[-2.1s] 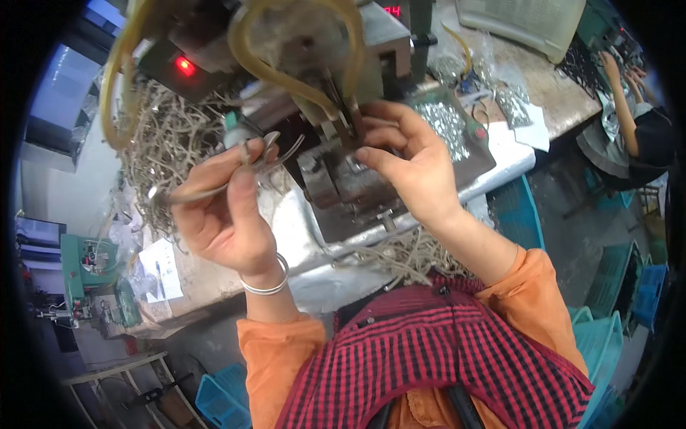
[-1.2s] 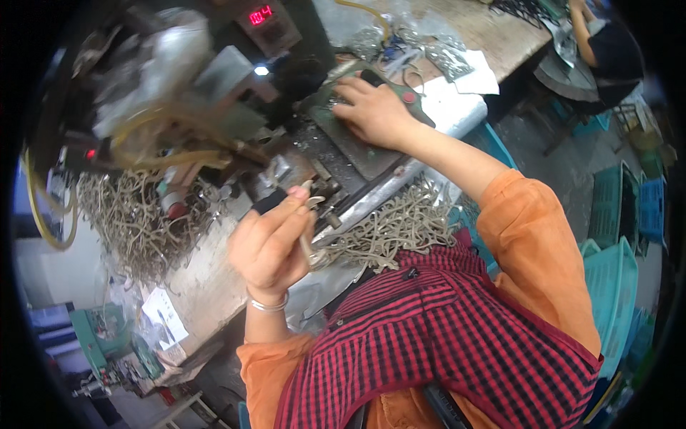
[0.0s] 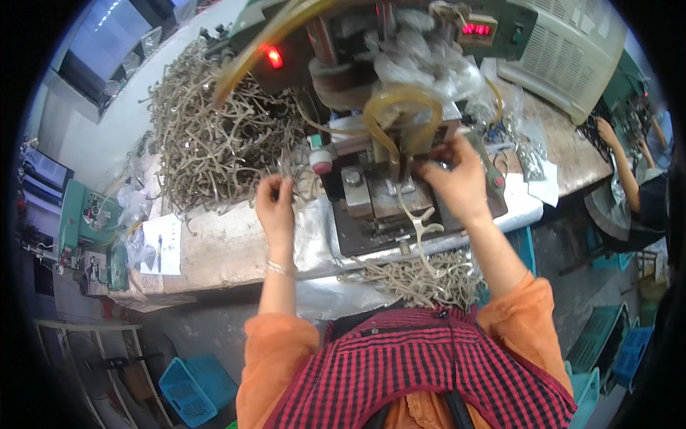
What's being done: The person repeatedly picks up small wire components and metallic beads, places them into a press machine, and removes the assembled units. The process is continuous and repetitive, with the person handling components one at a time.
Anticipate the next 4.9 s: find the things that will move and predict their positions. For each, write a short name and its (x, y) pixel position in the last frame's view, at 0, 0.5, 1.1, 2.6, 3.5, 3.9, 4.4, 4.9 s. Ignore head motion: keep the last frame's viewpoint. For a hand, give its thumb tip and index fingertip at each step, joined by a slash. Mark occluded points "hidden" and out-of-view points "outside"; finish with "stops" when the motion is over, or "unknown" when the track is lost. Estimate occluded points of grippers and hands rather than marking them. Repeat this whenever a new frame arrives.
beige Y-shaped plastic strap: (287, 177) (297, 164) (412, 227) (415, 216) hidden hidden hidden hidden
beige Y-shaped plastic strap: hidden hidden hidden (268, 194) (417, 223) stops
left hand: (289, 181)/(286, 183) (290, 170)/(283, 166) (405, 233)/(417, 230) (237, 193)/(238, 183) (418, 253)/(424, 248) (387, 273)/(390, 268) (296, 189)/(299, 186) (278, 184)/(276, 186)
right hand: (419, 167)/(427, 137) (396, 182)/(407, 140) (458, 181)/(461, 171) (407, 178)/(417, 141) (465, 172)/(468, 172) (449, 171)/(452, 167) (465, 174)/(465, 167) (419, 171)/(422, 149)

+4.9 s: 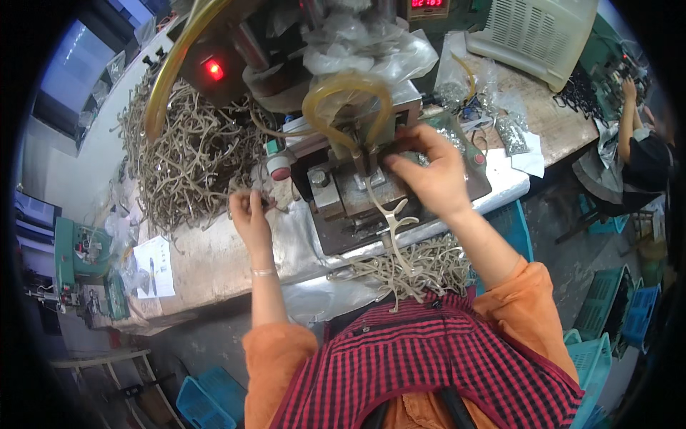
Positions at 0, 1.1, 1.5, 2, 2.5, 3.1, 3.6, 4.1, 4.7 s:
beige Y-shaped plastic strap: (259, 193) (394, 215) (389, 218) (389, 218) (389, 218) hidden hidden hidden hidden
beige Y-shaped plastic strap: hidden hidden hidden hidden (261, 203) (379, 215) (401, 214) (392, 218) (392, 218)
left hand: (255, 191)/(253, 194) (386, 238)/(390, 233) (288, 231)/(283, 224) (282, 190)/(281, 184) (258, 201)/(252, 202) (359, 231)/(374, 227) (387, 241)/(398, 234) (272, 168)/(273, 164) (244, 188)/(245, 181)
right hand: (391, 161)/(391, 137) (426, 165)/(426, 156) (456, 150)/(458, 143) (457, 166)/(457, 159) (382, 166)/(386, 132) (424, 158)/(423, 144) (443, 153)/(447, 148) (437, 144)/(436, 137) (406, 163)/(403, 150)

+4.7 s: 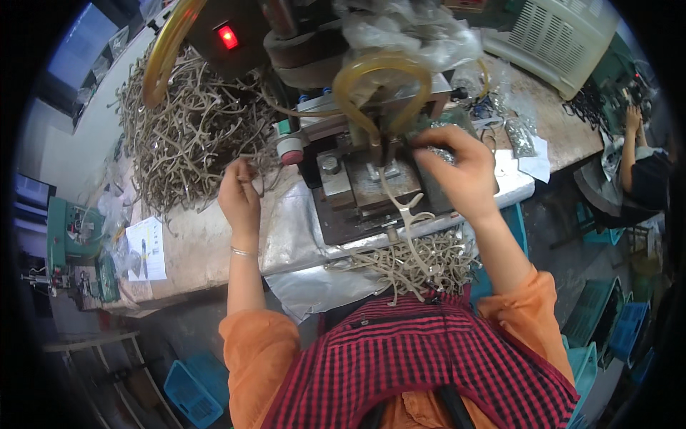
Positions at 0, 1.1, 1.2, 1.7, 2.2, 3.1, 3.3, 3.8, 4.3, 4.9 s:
beige Y-shaped plastic strap: (255, 175) hidden hidden (404, 212) (404, 212) hidden hidden hidden hidden hidden
beige Y-shaped plastic strap: hidden (258, 199) (258, 199) (258, 199) (230, 209) (301, 199) (398, 219) (413, 206) (403, 210) (403, 210)
left hand: (244, 167)/(246, 161) (409, 225)/(438, 204) (413, 224)/(441, 202) (158, 242)/(148, 228) (220, 213)/(220, 207) (298, 203)/(264, 201) (398, 237)/(393, 244) (398, 219)/(399, 221) (263, 250)/(230, 241) (279, 154)/(281, 148)
right hand: (421, 154)/(419, 141) (457, 150)/(460, 146) (462, 147)/(463, 143) (457, 147)/(458, 141) (474, 167)/(475, 160) (393, 197)/(398, 141) (476, 188)/(481, 174) (446, 159)/(448, 157) (456, 157)/(458, 150) (454, 167)/(455, 162)

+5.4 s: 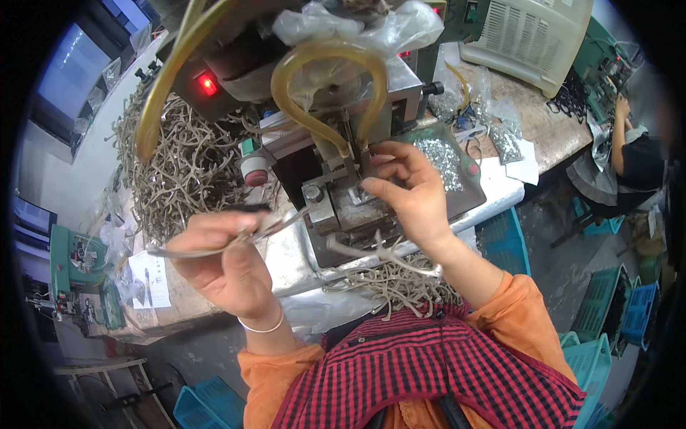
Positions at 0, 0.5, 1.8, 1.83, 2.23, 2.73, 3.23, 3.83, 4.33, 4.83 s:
beige Y-shaped plastic strap: (244, 238) (350, 230) (366, 233) (366, 233) (366, 233) hidden hidden hidden hidden hidden
beige Y-shaped plastic strap: hidden hidden hidden hidden hidden hidden hidden hidden (391, 261) (406, 232)
left hand: (227, 220)/(217, 221) (343, 245)/(337, 247) (257, 200)/(249, 189) (261, 196)/(253, 187) (264, 198)/(264, 184) (245, 191)/(243, 189) (250, 198)/(243, 197) (271, 252)/(266, 246) (358, 254)/(362, 252) (368, 235)/(375, 230)
right hand: (366, 184)/(373, 151) (413, 198)/(407, 174) (410, 163)/(409, 154) (410, 164)/(408, 156) (426, 183)/(423, 177) (343, 182)/(343, 145) (510, 225)/(491, 154) (461, 208)/(464, 198) (422, 182)/(427, 182) (408, 174)/(406, 164)

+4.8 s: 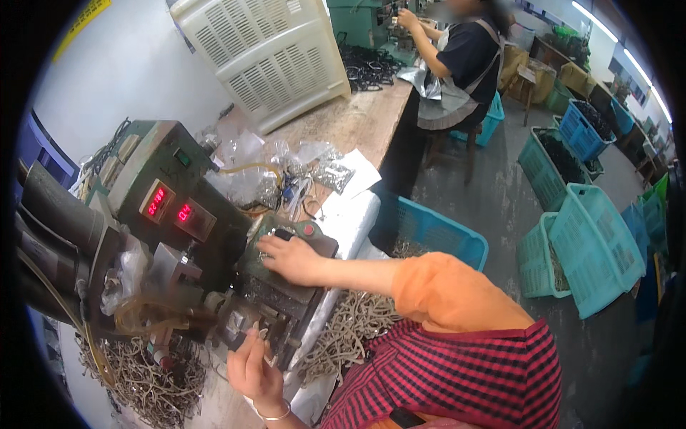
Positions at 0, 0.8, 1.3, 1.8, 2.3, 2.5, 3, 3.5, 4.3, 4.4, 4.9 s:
beige Y-shaped plastic strap: (260, 337) (261, 340) (262, 341) (248, 354) (248, 354) (248, 354) (248, 354) hidden hidden hidden hidden
beige Y-shaped plastic strap: hidden hidden hidden hidden hidden (211, 361) (170, 361) (264, 331) (261, 345) stops
left hand: (263, 345)/(259, 342) (263, 346)/(259, 345) (265, 344)/(264, 342) (190, 399)/(182, 398) (204, 346)/(199, 341) (198, 358)/(200, 353) (172, 366)/(163, 372) (271, 348)/(268, 343) (199, 388)/(191, 384) (205, 382)/(202, 382) (224, 397)/(217, 393)
right hand: (276, 271)/(269, 265) (276, 243)/(273, 240) (277, 270)/(271, 266) (295, 247)/(287, 243) (310, 256)/(306, 251) (252, 291)/(244, 281) (231, 318)/(218, 287) (290, 252)/(287, 244) (271, 258)/(269, 253) (259, 263)/(257, 258) (277, 276)/(271, 271)

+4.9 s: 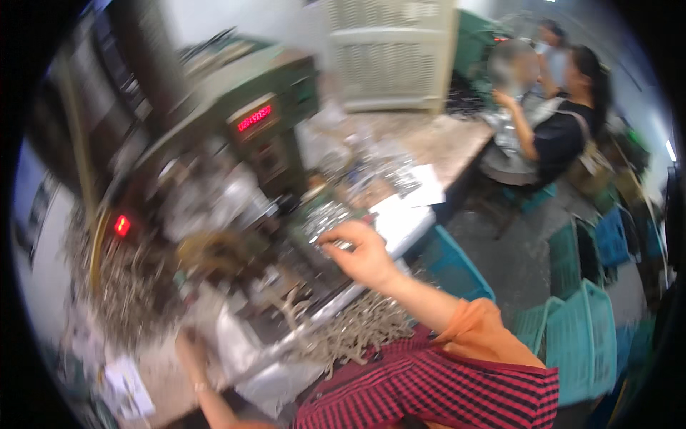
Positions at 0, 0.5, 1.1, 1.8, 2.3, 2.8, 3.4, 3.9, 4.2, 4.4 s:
beige Y-shaped plastic strap: hidden (186, 327) (300, 294) (300, 300) (300, 300) (300, 300) hidden hidden hidden hidden
beige Y-shaped plastic strap: hidden hidden hidden hidden (212, 293) (204, 314) (281, 305) (299, 294) (295, 303) (295, 303)
left hand: (196, 334)/(191, 327) (181, 327)/(172, 323) (302, 320)/(306, 312) (206, 305)/(202, 299) (214, 295)/(210, 295) (197, 305)/(194, 307) (286, 319)/(284, 315) (302, 311)/(305, 305) (275, 325)/(272, 317) (184, 294)/(181, 286)
right hand: (328, 245)/(325, 238) (271, 266)/(270, 230) (344, 230)/(346, 224) (349, 219)/(347, 212) (374, 233)/(372, 226) (281, 255)/(278, 229) (333, 235)/(330, 222) (317, 219)/(318, 214) (340, 222)/(337, 215) (336, 224)/(335, 218)

